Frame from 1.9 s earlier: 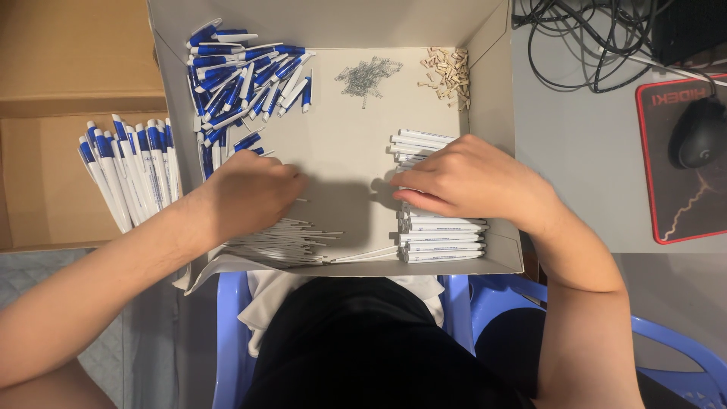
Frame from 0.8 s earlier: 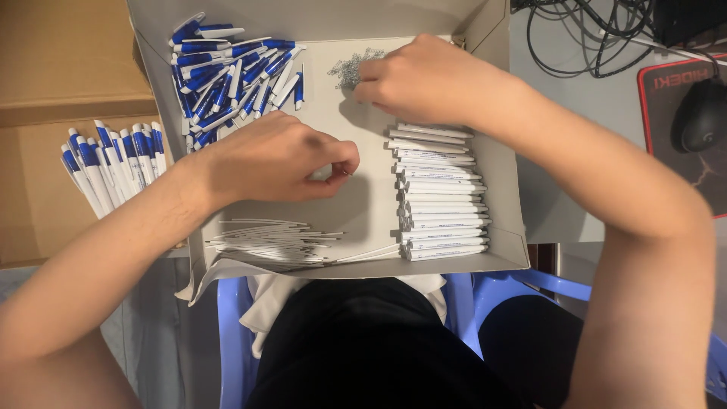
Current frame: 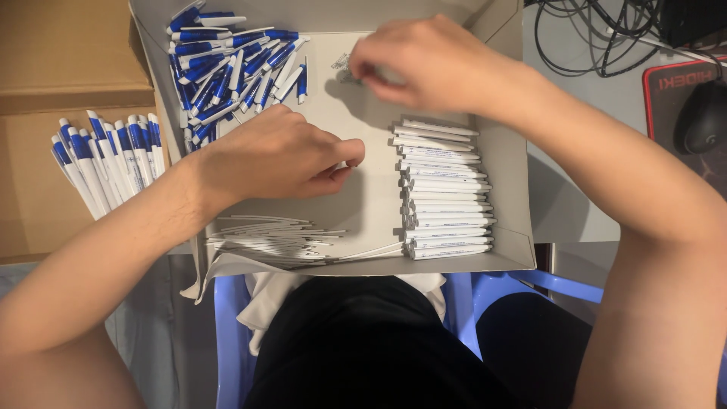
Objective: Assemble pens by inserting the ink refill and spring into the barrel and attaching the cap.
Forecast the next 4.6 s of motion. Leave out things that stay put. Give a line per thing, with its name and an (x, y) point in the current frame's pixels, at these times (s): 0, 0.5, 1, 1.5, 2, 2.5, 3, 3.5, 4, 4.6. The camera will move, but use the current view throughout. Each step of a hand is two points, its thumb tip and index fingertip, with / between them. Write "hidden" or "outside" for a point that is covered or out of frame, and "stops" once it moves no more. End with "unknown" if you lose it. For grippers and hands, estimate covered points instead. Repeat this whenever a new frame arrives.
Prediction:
thin white ink refill: hidden (359, 158) (358, 159) (357, 159) (352, 151) (342, 128) (351, 116) (343, 128) (339, 130) (342, 136)
small metal spring: hidden hidden (366, 153) (361, 157) (367, 144) (372, 131) (377, 119) (372, 132) (369, 133) (370, 140)
left hand: (336, 157)/(325, 160) (349, 154)/(353, 154) (350, 154)/(336, 159) (352, 154)/(337, 157) (351, 153)/(332, 163) (351, 133)/(351, 128) (338, 119)/(357, 114) (355, 130)/(347, 125) (349, 130)/(343, 128) (348, 136)/(344, 135)
right hand: (374, 80)/(365, 76) (375, 149)/(378, 147) (374, 152)/(370, 151) (367, 159)/(364, 154) (367, 152)/(369, 145) (376, 118)/(389, 116) (440, 56)/(442, 67) (439, 65)/(437, 69) (439, 70)/(437, 77) (421, 123)/(427, 122)

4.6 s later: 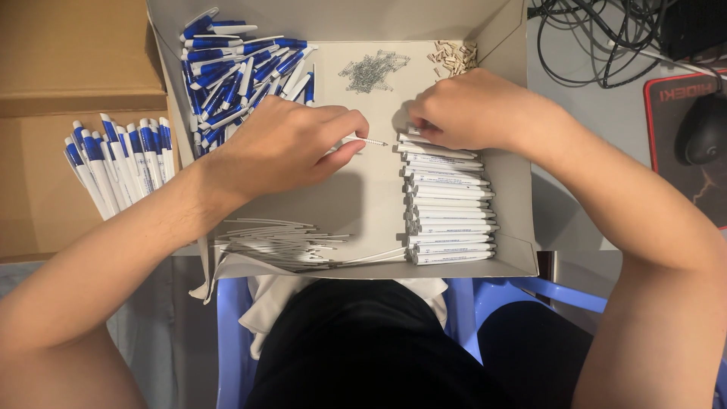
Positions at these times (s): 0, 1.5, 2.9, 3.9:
thin white ink refill: (350, 139) (357, 131) (307, 113) hidden
white pen barrel: (429, 137) (402, 141) (409, 108) (527, 90)
left hand: (356, 139)/(352, 138) (351, 127)/(354, 131) (357, 123)/(317, 140) (474, 135)/(478, 120)
right hand: (427, 128)/(432, 127) (396, 148)/(393, 137) (412, 123)/(400, 116) (548, 76)/(528, 76)

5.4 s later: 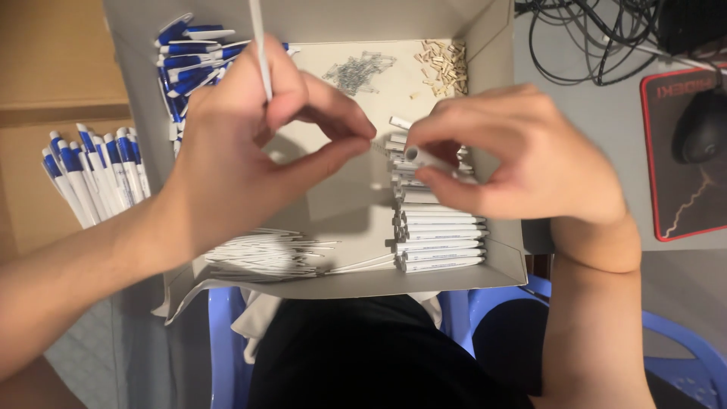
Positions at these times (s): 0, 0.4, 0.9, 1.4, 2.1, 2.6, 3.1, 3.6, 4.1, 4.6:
thin white ink refill: (261, 55) (256, 99) (272, 123) (287, 111) (352, 161) (349, 167) (356, 167) (359, 165) (340, 173) hidden
small metal spring: (378, 148) (366, 165) (367, 161) (395, 152) (430, 141) (408, 153) (378, 160) (375, 164) hidden hidden
white pen barrel: (434, 162) (403, 183) (402, 167) (440, 148) (497, 142) (466, 153) (437, 155) (409, 164) (380, 168) (365, 175)
left hand: (364, 140)/(278, 135) (353, 161)/(260, 159) (352, 164)/(272, 168) (364, 180)/(289, 164) (347, 174)/(315, 186) (350, 177)/(309, 185) (345, 171)/(355, 157) (297, 147)/(362, 146) (354, 175)/(365, 135) (342, 157)/(349, 153)
right hand: (413, 166)/(416, 155) (388, 190)/(385, 173) (396, 169)/(380, 158) (393, 157)/(398, 155) (427, 132)/(440, 139) (413, 146)/(423, 156) (389, 173)/(390, 152) (375, 176)/(368, 162) (370, 176)/(366, 183) (354, 189)/(340, 180)

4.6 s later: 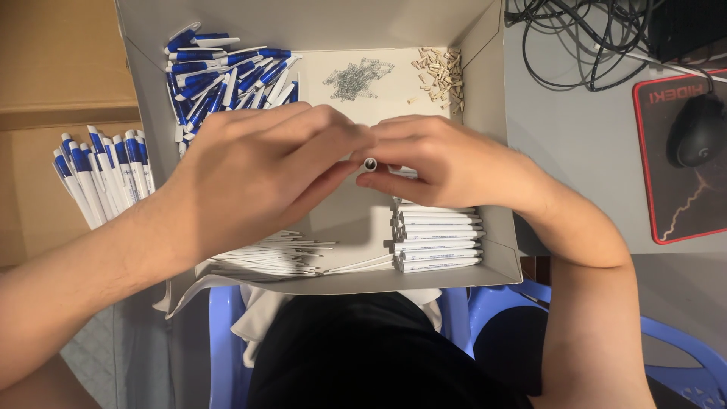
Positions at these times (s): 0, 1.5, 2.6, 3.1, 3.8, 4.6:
white pen barrel: (373, 166) (353, 167) (382, 175) (381, 164) (379, 165) (364, 167)
left hand: (351, 147)/(358, 142) (370, 176)/(363, 180) (374, 184)/(379, 170) (376, 179)/(354, 165) (377, 174)/(344, 164) (305, 96)/(307, 87)
right hand: (361, 179)/(348, 171) (364, 198)/(385, 191) (429, 81)/(435, 89) (395, 157)/(392, 163) (396, 162)/(393, 164) (378, 163)/(368, 156)

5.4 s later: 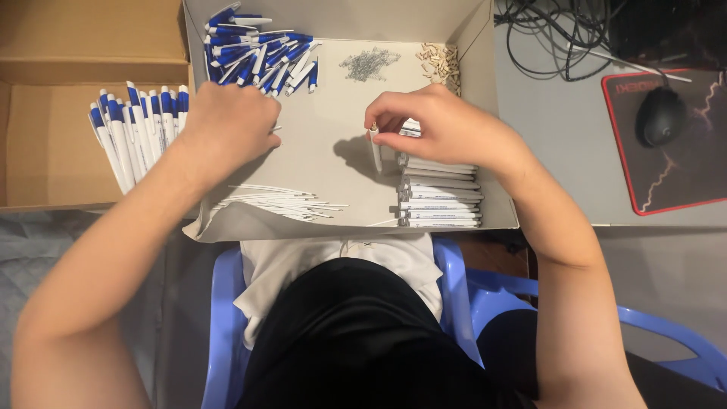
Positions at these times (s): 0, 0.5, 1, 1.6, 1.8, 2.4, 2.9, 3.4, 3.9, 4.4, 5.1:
white pen barrel: (376, 152) (375, 154) (370, 146) (371, 147) (372, 149) (372, 150) (376, 149) (379, 138) (381, 137) (386, 138) (390, 138)
blue and white pen cap: hidden hidden hidden hidden hidden hidden (329, 63) (357, 107) (355, 108) (351, 111) (345, 109)
blue and white pen cap: (314, 76) (314, 76) (314, 76) (314, 76) (329, 91) (339, 91) stops
left hand: (272, 138)/(259, 127) (296, 169)/(283, 156) (293, 101)/(289, 92) (291, 93)/(280, 86) (288, 82)/(279, 86) (294, 96)/(290, 88) (307, 63)/(311, 53) (333, 95)/(349, 95) (330, 98)/(345, 94) (328, 102)/(341, 99) (325, 104)/(329, 97)
right hand: (375, 140)/(370, 131) (373, 143)/(367, 135) (376, 138)/(362, 127) (377, 146)/(362, 141) (375, 150)/(363, 148) (375, 152)/(366, 152) (377, 153)/(365, 151) (380, 147)/(391, 152) (380, 147)/(392, 150) stops

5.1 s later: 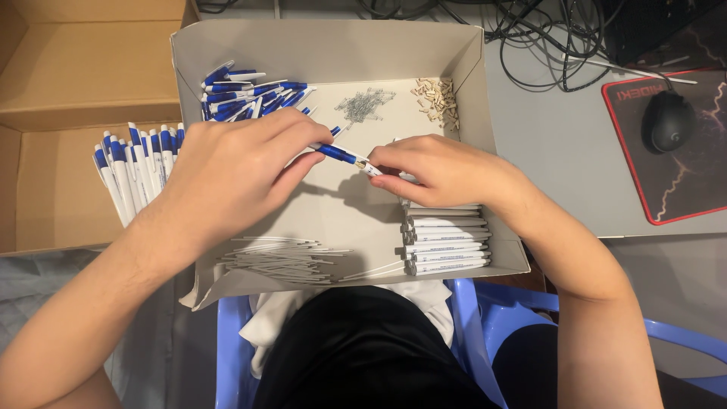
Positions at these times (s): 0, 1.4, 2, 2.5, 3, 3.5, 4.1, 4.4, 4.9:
white pen barrel: (384, 174) (384, 174) (391, 177) (400, 190) (398, 195) (386, 189) (382, 194) (385, 196) (388, 196)
blue and white pen cap: (335, 152) (336, 162) (338, 182) (350, 196) (341, 197) (327, 199) (315, 201) (322, 210) (324, 211)
left hand: (315, 149)/(319, 142) (320, 163)/(324, 150) (331, 193)/(343, 171) (349, 205)/(362, 201) (355, 202)/(364, 194) (328, 202)/(350, 192) (316, 213)/(323, 198) (309, 218)/(326, 205) (316, 220)/(330, 208)
right hand: (377, 181)/(390, 180) (376, 182)/(384, 180) (376, 182)/(375, 176) (381, 199)/(405, 185) (399, 207)/(386, 184) (425, 183)/(408, 181) (424, 191)/(410, 188) (427, 188)/(413, 186) (427, 187)/(414, 188)

